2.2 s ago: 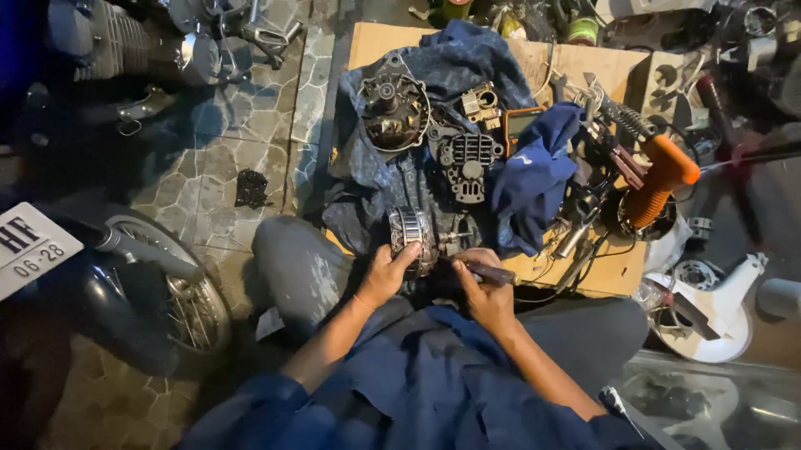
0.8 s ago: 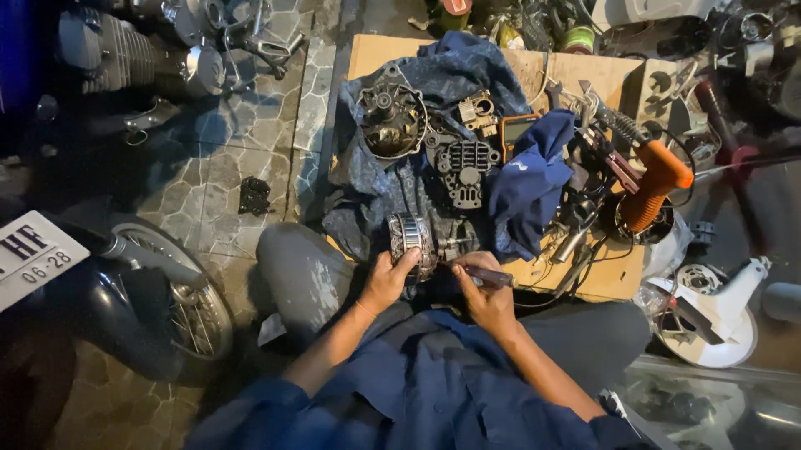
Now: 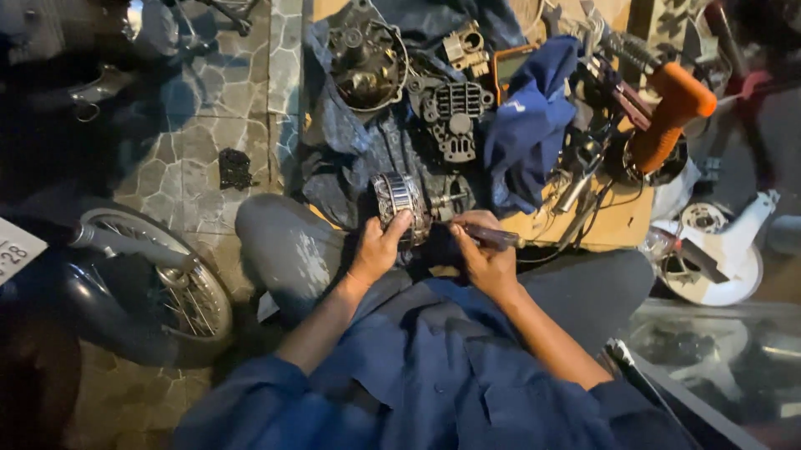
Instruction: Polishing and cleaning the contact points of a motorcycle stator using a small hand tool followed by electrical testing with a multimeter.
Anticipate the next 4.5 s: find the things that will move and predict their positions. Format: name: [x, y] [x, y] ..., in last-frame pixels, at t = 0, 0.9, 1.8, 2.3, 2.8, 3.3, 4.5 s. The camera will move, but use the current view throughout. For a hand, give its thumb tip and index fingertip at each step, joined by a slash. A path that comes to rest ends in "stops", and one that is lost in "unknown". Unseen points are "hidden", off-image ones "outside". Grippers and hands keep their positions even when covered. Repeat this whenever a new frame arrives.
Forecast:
small dark-handled screwdriver: [484, 234] [480, 241] [482, 239] [484, 239] [487, 239] [484, 241] [582, 214]
left hand: [416, 209]/[414, 233] [412, 208]/[414, 231] [410, 208]/[408, 232] [415, 206]/[414, 229] [411, 207]/[410, 230] [405, 208]/[408, 230] [396, 202]/[400, 218]
right hand: [453, 228]/[456, 225] [446, 229]/[449, 225] [448, 226]/[450, 225] [450, 227]/[451, 226] [452, 226]/[453, 223] [449, 227]/[449, 226] [553, 206]/[541, 215]

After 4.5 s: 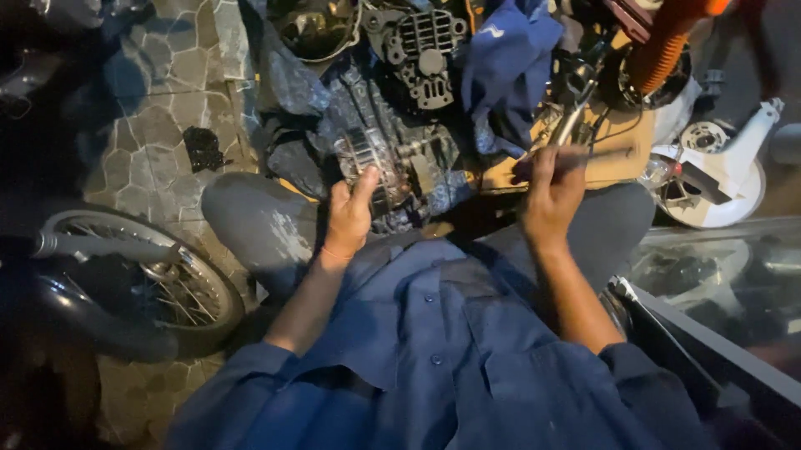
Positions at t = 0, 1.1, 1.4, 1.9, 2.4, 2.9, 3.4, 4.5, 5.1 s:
metal stator with copper windings: [372, 164] [387, 185] [391, 187] [378, 172] [387, 184] [388, 183] [387, 166] [395, 162] [398, 163]
small dark-handled screwdriver: [578, 157] [549, 157] [501, 176] [496, 173] [482, 190] [492, 184] [506, 168] [478, 163] [475, 166]
left hand: [371, 170]/[378, 187] [355, 153]/[381, 156] [366, 155]/[385, 156] [394, 185]/[377, 157] [358, 144]/[381, 148] [415, 203]/[385, 167] [402, 184]/[381, 160] [405, 171]/[382, 158] [408, 171]/[385, 155]
right hand: [545, 152]/[532, 165] [509, 167]/[531, 158] [471, 172]/[491, 165] [471, 169]/[478, 161] [450, 186]/[459, 175] [467, 179]/[475, 167] [476, 161]/[483, 153] [449, 170]/[457, 162] [445, 172]/[452, 168]

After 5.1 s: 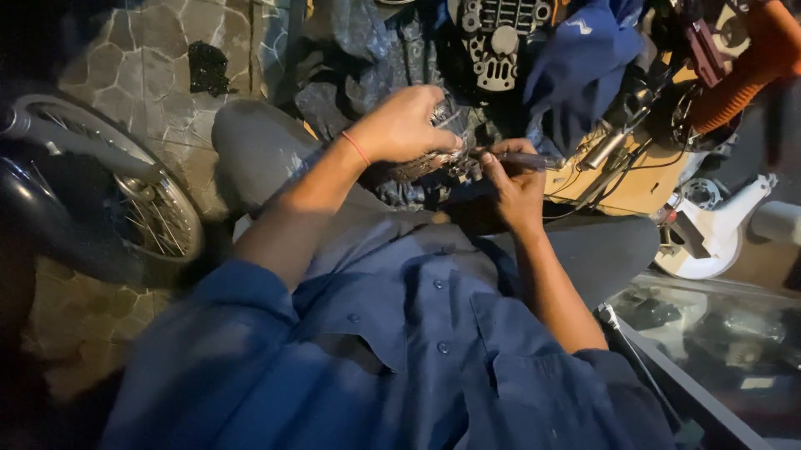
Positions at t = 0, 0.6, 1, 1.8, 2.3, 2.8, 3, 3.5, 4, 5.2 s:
metal stator with copper windings: [443, 134] [444, 128] [446, 123] [447, 116] [454, 119] stops
small dark-handled screwdriver: [518, 159] [518, 158] [537, 166] [543, 158] [527, 137] [533, 147] [530, 150] [524, 145] [520, 144] [528, 137]
left hand: [453, 144]/[430, 122] [456, 138]/[430, 122] [460, 130]/[431, 104] [443, 90]/[416, 124] [463, 102]/[413, 120] [461, 117]/[417, 133] [469, 117]/[419, 135] [462, 111]/[411, 131] [460, 108]/[413, 129] [463, 108]/[418, 130]
right hand: [486, 157]/[494, 154] [490, 156]/[497, 151] [511, 158]/[523, 150] [531, 154]/[533, 143] [501, 143]/[513, 134] [512, 146]/[523, 141] [505, 149]/[517, 143] [494, 149]/[503, 142] [493, 151]/[501, 144] [497, 146]/[505, 138]

